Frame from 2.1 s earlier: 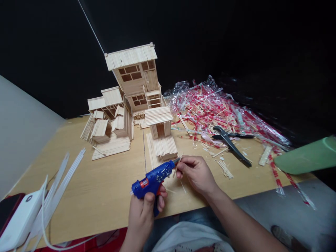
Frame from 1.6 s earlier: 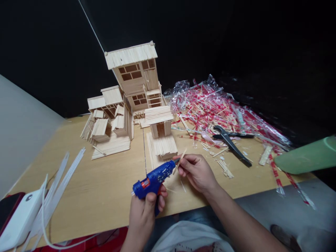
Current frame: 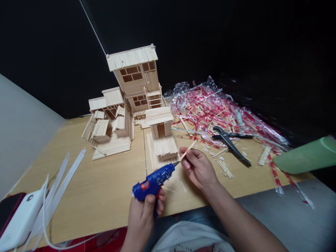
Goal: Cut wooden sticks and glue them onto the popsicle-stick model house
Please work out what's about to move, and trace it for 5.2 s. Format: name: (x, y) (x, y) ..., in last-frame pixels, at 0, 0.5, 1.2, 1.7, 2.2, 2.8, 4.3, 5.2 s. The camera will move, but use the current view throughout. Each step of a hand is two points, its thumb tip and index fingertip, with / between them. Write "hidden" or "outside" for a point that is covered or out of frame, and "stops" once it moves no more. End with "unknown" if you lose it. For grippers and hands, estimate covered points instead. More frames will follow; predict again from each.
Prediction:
blue hot glue gun: (153, 183) (151, 183) (117, 166) (134, 171) (134, 170) (122, 165) (123, 169) (123, 169)
thin wooden stick: (187, 151) (187, 151) (176, 133) (172, 139) (174, 137) (172, 132) (162, 132) (164, 128)
left hand: (154, 192)/(164, 193) (151, 194)/(161, 194) (122, 170)/(117, 168) (130, 185)/(146, 180) (132, 179)/(144, 177) (127, 170)/(123, 169) (158, 133)/(161, 139) (156, 130)/(156, 133)
right hand: (187, 151)/(182, 151) (188, 150)/(183, 149) (175, 131)/(170, 132) (171, 138)/(167, 138) (171, 139)/(168, 139) (175, 128)/(172, 127) (164, 131)/(161, 131) (176, 127)/(176, 127)

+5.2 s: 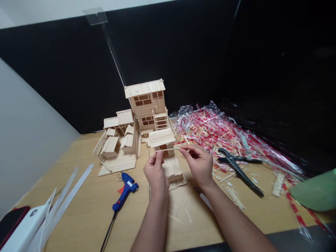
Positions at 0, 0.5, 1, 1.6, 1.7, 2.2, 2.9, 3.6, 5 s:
thin wooden stick: (170, 149) (170, 148) (170, 144) (168, 144) stops
left hand: (162, 151)/(163, 153) (164, 150)/(164, 151) (152, 151)/(152, 152) (155, 148)/(154, 148) (155, 148)/(154, 147) (156, 147)/(155, 147) (155, 146)/(153, 146) stops
right hand: (181, 149)/(181, 149) (183, 148)/(181, 148) (185, 141)/(185, 143) (181, 143)/(181, 143) (181, 143)/(180, 143) (179, 142)/(179, 143) (178, 142)/(179, 143) (178, 141)/(179, 142) (177, 141)/(177, 140)

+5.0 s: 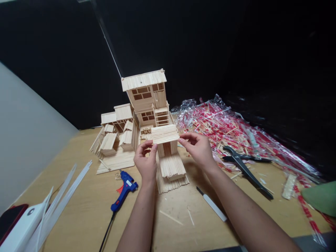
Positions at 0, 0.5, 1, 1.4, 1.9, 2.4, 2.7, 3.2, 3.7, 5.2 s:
thin wooden stick: (171, 217) (171, 217) (171, 217) (171, 217) (171, 217) (171, 217) (171, 217) (167, 222) (173, 203) (160, 145)
left hand: (156, 144)/(152, 143) (155, 144)/(152, 142) (155, 144)/(152, 142) (154, 144)/(152, 142) (153, 145)/(151, 143) (112, 190)/(112, 200) outside (141, 238)/(143, 240) (177, 207)/(180, 211) (151, 148)/(150, 148)
right hand: (179, 139)/(179, 138) (179, 139)/(179, 137) (179, 139)/(179, 137) (179, 140)/(179, 138) (179, 140)/(179, 138) (215, 158)/(214, 151) (180, 231)/(178, 226) (173, 220)/(172, 226) (177, 206)/(177, 206) (168, 149)/(166, 148)

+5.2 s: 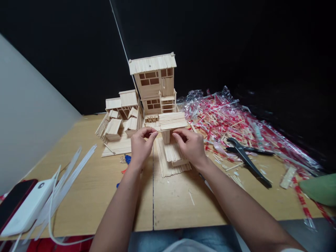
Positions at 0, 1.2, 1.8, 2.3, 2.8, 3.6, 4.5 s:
black cutting pliers: (244, 154) (244, 154) (244, 154) (244, 154) (244, 154) (248, 157) (250, 146)
right hand: (175, 134)/(173, 133) (173, 137)/(170, 130) (171, 138)/(169, 130) (171, 137)/(169, 129) (172, 137)/(170, 130) (254, 151)/(253, 156) (254, 155)/(257, 151)

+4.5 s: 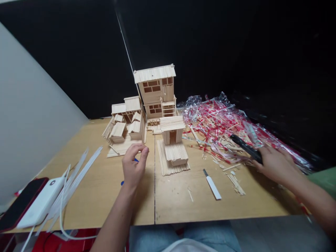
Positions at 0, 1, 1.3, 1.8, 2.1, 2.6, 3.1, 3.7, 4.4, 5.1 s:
black cutting pliers: (248, 148) (186, 154) (175, 150) (172, 150) (171, 149) (171, 150) (171, 150) (171, 150) (170, 149) (219, 149)
short wooden stick offcut: hidden hidden hidden hidden hidden hidden hidden hidden (157, 134) (157, 179)
left hand: (146, 149)/(148, 153) (160, 133)/(158, 131) (161, 133)/(160, 132) (160, 132)/(160, 132) (160, 132)/(160, 133) (160, 132)/(160, 133) (160, 132)/(160, 133) (161, 132)/(161, 133) (161, 132)/(160, 134) (163, 157)/(162, 160)
right hand: (250, 156)/(253, 152) (184, 158)/(189, 169) (173, 150)/(179, 163) (170, 148)/(175, 164) (167, 146)/(175, 161) (166, 148)/(172, 160) (166, 148)/(171, 160) (166, 150)/(174, 162) (166, 150)/(173, 161) (217, 157)/(228, 151)

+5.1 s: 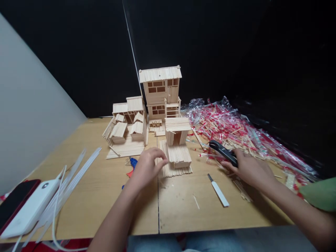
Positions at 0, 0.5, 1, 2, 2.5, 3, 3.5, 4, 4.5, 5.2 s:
black cutting pliers: (225, 153) (235, 152) (229, 157) stops
left hand: (169, 160)/(167, 163) (169, 128)/(169, 130) (169, 131)/(169, 132) (169, 132)/(166, 132) (169, 132)/(164, 131) (168, 131)/(161, 131) (166, 131)/(160, 131) (168, 133)/(165, 118) stops
right hand: (222, 161)/(233, 155) (213, 152)/(213, 146) (175, 133)/(175, 137) (175, 133)/(175, 136) (180, 130)/(181, 129) (176, 131)/(179, 121) stops

